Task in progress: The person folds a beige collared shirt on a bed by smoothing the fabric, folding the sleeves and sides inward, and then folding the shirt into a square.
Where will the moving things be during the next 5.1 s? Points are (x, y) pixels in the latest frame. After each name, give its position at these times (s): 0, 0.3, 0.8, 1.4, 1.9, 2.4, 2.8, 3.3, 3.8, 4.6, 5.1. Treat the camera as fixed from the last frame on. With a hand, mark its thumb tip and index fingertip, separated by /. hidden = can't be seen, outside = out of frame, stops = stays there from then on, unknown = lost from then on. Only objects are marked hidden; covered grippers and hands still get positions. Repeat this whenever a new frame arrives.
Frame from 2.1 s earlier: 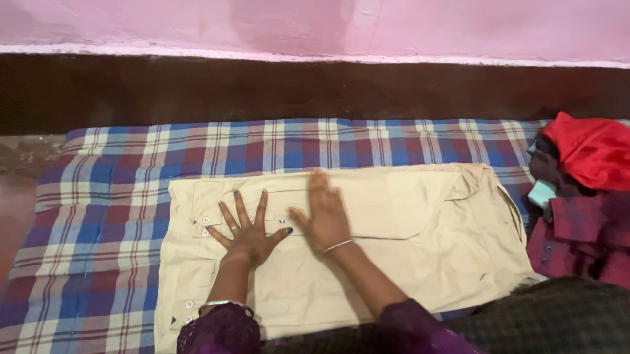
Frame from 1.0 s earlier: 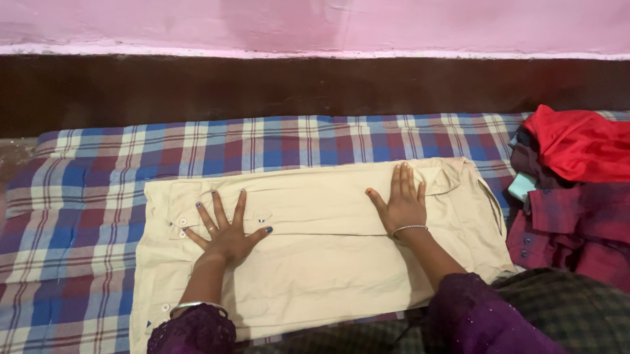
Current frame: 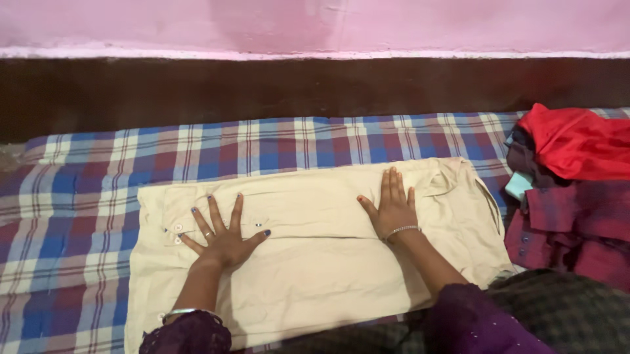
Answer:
left hand: (268, 233)/(239, 196) (272, 229)/(243, 194) (272, 227)/(242, 195) (331, 206)/(309, 173) (233, 205)/(199, 181) (330, 214)/(309, 180) (246, 226)/(223, 193) (227, 229)/(209, 202) (210, 217)/(180, 189) (182, 188)/(178, 185) (312, 184)/(304, 178)
right hand: (359, 196)/(388, 170) (336, 200)/(368, 171) (316, 203)/(347, 172) (317, 204)/(345, 171) (315, 204)/(345, 172) (319, 203)/(345, 171) (320, 202)/(347, 170) (344, 213)/(362, 180) stops

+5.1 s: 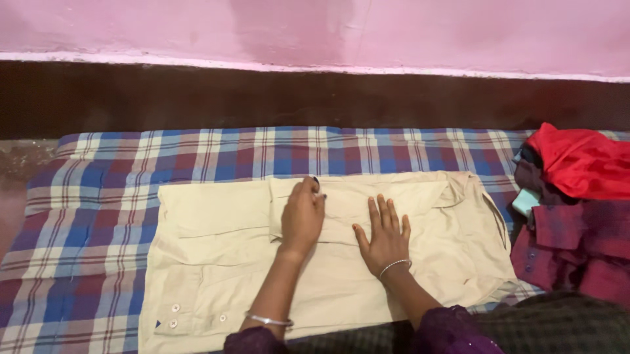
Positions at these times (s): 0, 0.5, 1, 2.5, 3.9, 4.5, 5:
left hand: (324, 195)/(317, 189) (315, 250)/(297, 206) (306, 247)/(290, 211) (306, 246)/(280, 211) (258, 263)/(239, 229) (270, 262)/(247, 228) (269, 258)/(248, 225)
right hand: (356, 226)/(372, 198) (354, 227)/(372, 198) (351, 224)/(370, 195) (315, 257)/(340, 224) (319, 248)/(340, 217) (265, 229)/(284, 188) (251, 229)/(273, 189)

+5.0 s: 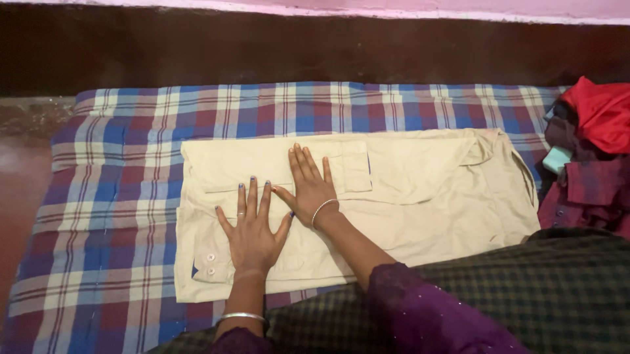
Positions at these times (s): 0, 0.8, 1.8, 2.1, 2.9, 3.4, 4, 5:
left hand: (290, 217)/(268, 184) (288, 215)/(267, 184) (286, 215)/(267, 184) (287, 215)/(267, 184) (278, 202)/(263, 184) (257, 242)/(242, 228) (230, 234)/(226, 227) (244, 212)/(244, 193)
right hand: (272, 188)/(293, 148) (319, 185)/(339, 149) (342, 203)/(368, 168) (361, 200)/(389, 167) (348, 206)/(373, 171) stops

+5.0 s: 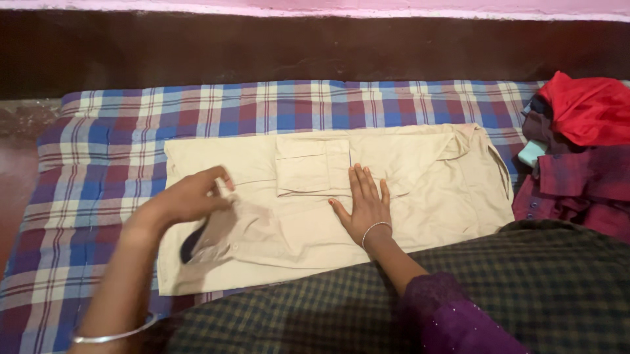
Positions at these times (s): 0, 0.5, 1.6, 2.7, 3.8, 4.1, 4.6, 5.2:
left hand: (228, 207)/(229, 189) (327, 188)/(332, 181) (247, 194)/(247, 175) (293, 197)/(287, 180) (292, 207)/(281, 199) (286, 196)/(283, 197) (298, 253)/(289, 231) (301, 238)/(287, 229)
right hand: (331, 201)/(354, 168) (336, 205)/(355, 169) (295, 236)/(287, 217) (360, 215)/(369, 189) (307, 261)/(309, 238) (311, 265)/(313, 241) (313, 261)/(310, 233) (314, 263)/(304, 233)

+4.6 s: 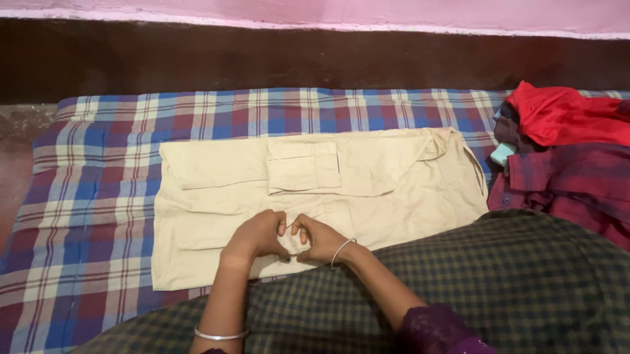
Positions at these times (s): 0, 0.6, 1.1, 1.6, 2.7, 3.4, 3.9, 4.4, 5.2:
left hand: (283, 255)/(274, 234) (286, 240)/(272, 232) (268, 228)/(261, 224) (272, 219)/(265, 214) (267, 214)/(266, 207) (270, 207)/(274, 197) (290, 211)/(281, 184) (305, 211)/(290, 176) (296, 199)/(281, 172)
right hand: (298, 263)/(294, 236) (299, 265)/(288, 235) (291, 255)/(292, 238) (271, 267)/(273, 249) (275, 262)/(266, 251) (274, 267)/(266, 257) (305, 223)/(315, 191) (306, 225)/(318, 191) (296, 185)/(311, 155)

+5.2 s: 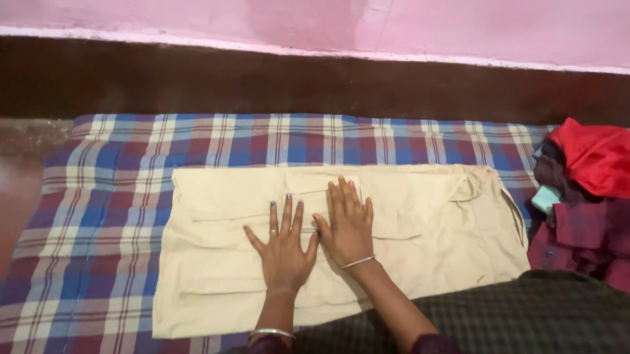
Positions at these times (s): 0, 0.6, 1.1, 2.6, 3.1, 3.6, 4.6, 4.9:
left hand: (316, 231)/(300, 201) (315, 231)/(299, 201) (310, 231)/(293, 201) (309, 230)/(293, 200) (311, 229)/(293, 199) (300, 232)/(290, 201) (313, 240)/(300, 205) (258, 221)/(236, 195)
right hand: (317, 217)/(333, 185) (351, 212)/(376, 182) (384, 204)/(404, 180) (357, 206)/(383, 175) (313, 227)/(335, 192) (316, 229)/(334, 197) stops

